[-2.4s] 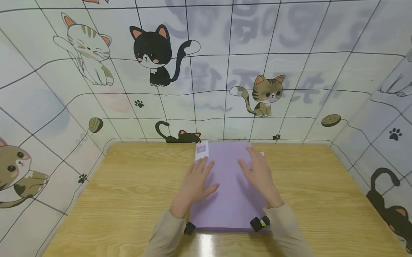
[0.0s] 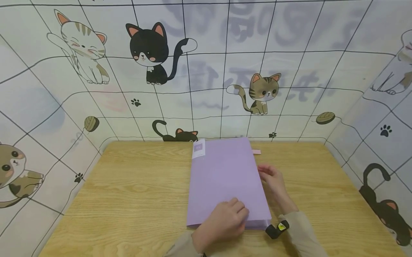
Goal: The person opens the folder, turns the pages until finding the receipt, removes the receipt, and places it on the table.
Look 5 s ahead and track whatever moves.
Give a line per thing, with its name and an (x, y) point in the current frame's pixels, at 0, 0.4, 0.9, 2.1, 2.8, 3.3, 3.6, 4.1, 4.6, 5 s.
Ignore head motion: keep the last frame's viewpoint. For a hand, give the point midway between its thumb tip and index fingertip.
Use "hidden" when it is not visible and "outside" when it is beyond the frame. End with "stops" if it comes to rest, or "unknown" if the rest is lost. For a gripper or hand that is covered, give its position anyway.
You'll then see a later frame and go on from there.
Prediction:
purple folder: (226, 180) (224, 177) (212, 175) (181, 181) (178, 184) stops
left hand: (247, 218) (241, 210) (217, 199) (132, 192) (116, 202) (116, 214) (117, 216) (118, 217) (130, 208) (140, 202)
right hand: (260, 169) (256, 173) (250, 175) stops

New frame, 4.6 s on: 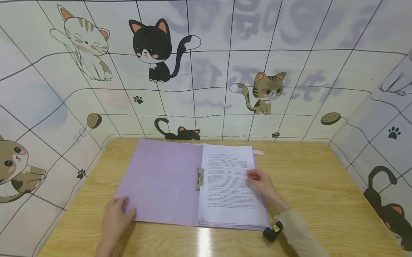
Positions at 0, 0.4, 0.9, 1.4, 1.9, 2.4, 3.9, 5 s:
printed white page: (230, 185) (230, 185) (230, 185) (230, 185) (230, 185) (230, 182) (228, 181) (225, 176)
left hand: (132, 205) (141, 199) (143, 201) (145, 203) stops
right hand: (250, 176) (250, 176) (255, 160) (253, 147) (250, 146) (250, 146) (248, 149) (247, 146)

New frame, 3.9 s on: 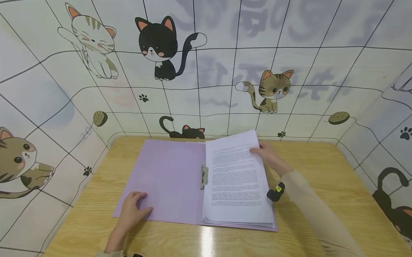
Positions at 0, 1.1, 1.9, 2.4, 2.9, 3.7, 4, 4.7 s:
printed white page: (235, 178) (234, 176) (232, 175) (230, 174) (228, 170) (222, 167) (217, 166) (193, 173)
left hand: (151, 203) (150, 203) (155, 196) (192, 192) (234, 207) (222, 200) (210, 196) (176, 193)
right hand: (253, 148) (252, 145) (245, 141) (234, 137) (229, 135) (226, 134) (224, 133) (235, 137)

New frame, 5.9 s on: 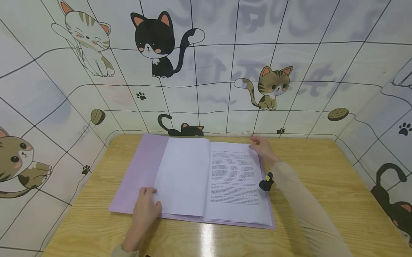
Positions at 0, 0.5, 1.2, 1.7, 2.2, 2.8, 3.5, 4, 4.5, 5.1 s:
printed white page: (236, 182) (236, 182) (235, 181) (235, 180) (235, 177) (233, 174) (226, 172) (224, 170) (219, 167) (213, 166)
left hand: (159, 198) (161, 201) (165, 201) (165, 201) (165, 201) (165, 200) (181, 191) (204, 191) (218, 197) (212, 199)
right hand: (253, 142) (254, 143) (256, 143) (255, 145) (253, 150) (245, 150) (234, 146) (228, 142) (222, 141) (216, 142)

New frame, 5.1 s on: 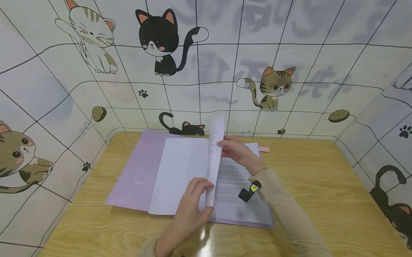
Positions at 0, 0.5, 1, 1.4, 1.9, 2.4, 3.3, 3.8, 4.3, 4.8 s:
printed white page: (215, 164) (205, 172) (192, 168) (187, 170) (184, 175) stops
left hand: (213, 197) (192, 191) (170, 186) (163, 190) (158, 196) (159, 197) (164, 199) (166, 198) stops
right hand: (218, 141) (219, 143) (230, 141) (237, 140) (247, 141) (250, 143) (252, 143) (254, 142) stops

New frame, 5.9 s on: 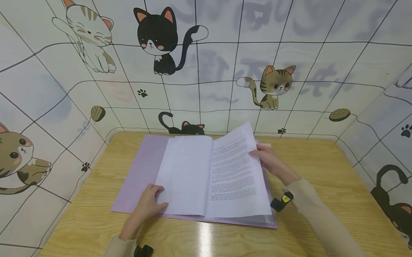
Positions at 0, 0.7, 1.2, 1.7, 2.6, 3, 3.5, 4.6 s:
printed white page: (235, 173) (232, 171) (227, 168) (224, 167) (218, 164) (209, 169) (193, 168) (185, 174)
left hand: (168, 198) (172, 195) (196, 194) (219, 204) (209, 192) (195, 190) (173, 184) (162, 193)
right hand: (250, 151) (244, 151) (235, 149) (229, 147) (224, 148) (228, 148) (239, 148) (256, 144)

